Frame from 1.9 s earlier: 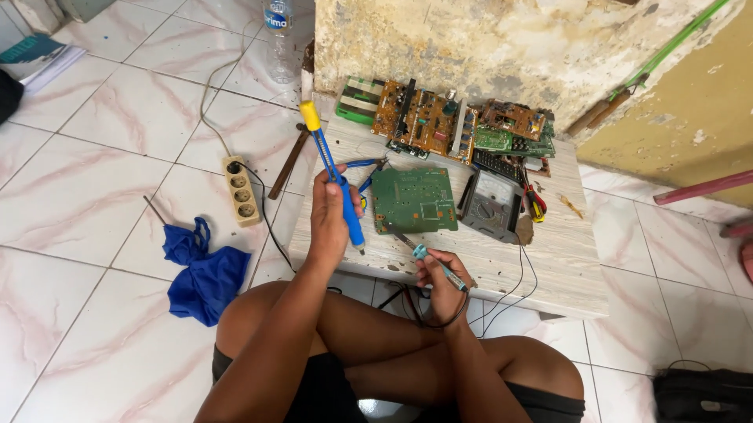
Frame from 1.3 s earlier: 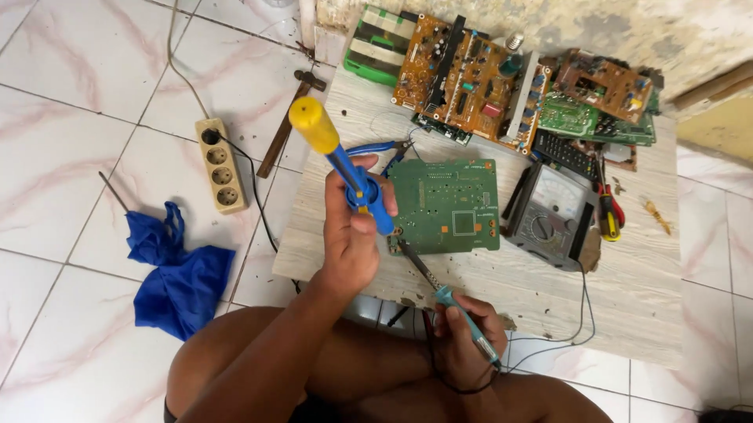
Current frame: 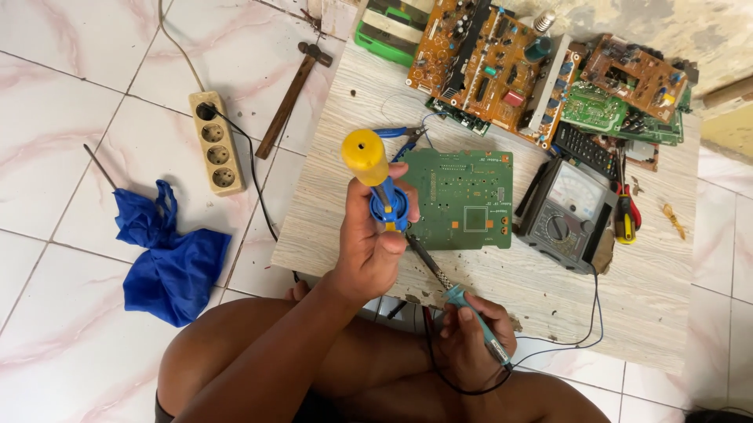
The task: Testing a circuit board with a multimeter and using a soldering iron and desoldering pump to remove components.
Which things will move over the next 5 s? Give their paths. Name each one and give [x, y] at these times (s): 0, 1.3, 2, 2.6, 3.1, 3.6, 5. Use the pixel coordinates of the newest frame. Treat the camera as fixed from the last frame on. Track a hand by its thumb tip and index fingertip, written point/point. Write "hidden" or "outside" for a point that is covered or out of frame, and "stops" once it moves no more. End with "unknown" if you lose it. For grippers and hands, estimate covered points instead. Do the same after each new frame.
blue and yellow desoldering pump: [384, 197] [396, 202] [403, 204] stops
left hand: [399, 237]/[386, 170] [411, 245]/[415, 176] [419, 247]/[422, 176] stops

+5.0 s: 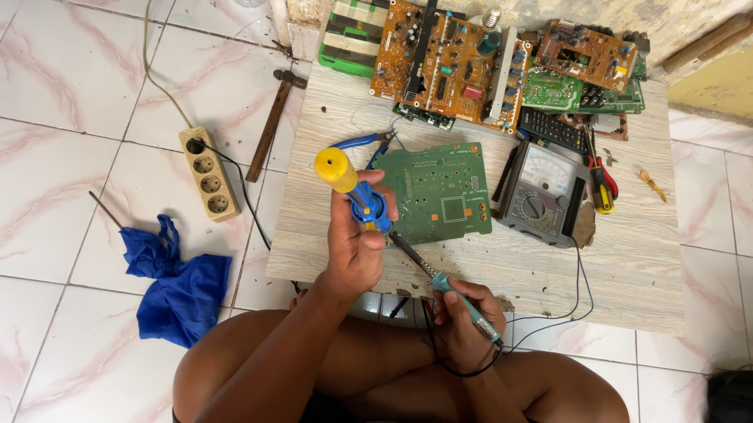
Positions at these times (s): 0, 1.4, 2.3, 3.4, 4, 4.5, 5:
blue and yellow desoldering pump: [360, 197] [372, 216] [399, 357] [325, 201] [324, 201] [325, 201] [305, 187]
teal-handled soldering iron: [442, 283] [470, 284] [487, 305] [434, 299] stops
left hand: [376, 234]/[378, 174] [379, 246]/[386, 191] [446, 410]/[425, 356] [324, 230]/[311, 194] [324, 230]/[312, 193] [327, 229]/[312, 194] [313, 212]/[324, 163]
right hand: [452, 296]/[453, 286] [484, 300]/[486, 288] [512, 332]/[508, 311] [449, 314]/[450, 302] [447, 311]/[449, 299] [448, 312]/[449, 300] [444, 307]/[448, 298]

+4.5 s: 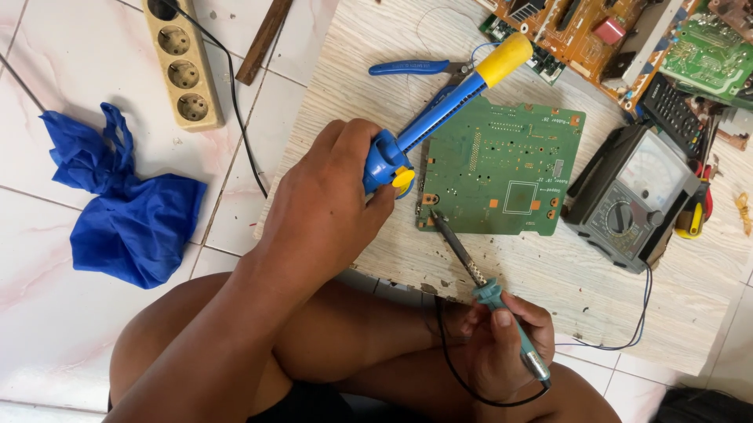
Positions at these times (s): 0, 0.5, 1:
blue and yellow desoldering pump: [391, 153] [422, 175] [485, 241]
left hand: [385, 193]/[374, 138] [446, 245]/[448, 122] [508, 335]/[508, 181]
right hand: [505, 316]/[510, 302] [495, 303]/[502, 293] [482, 301]/[491, 290]

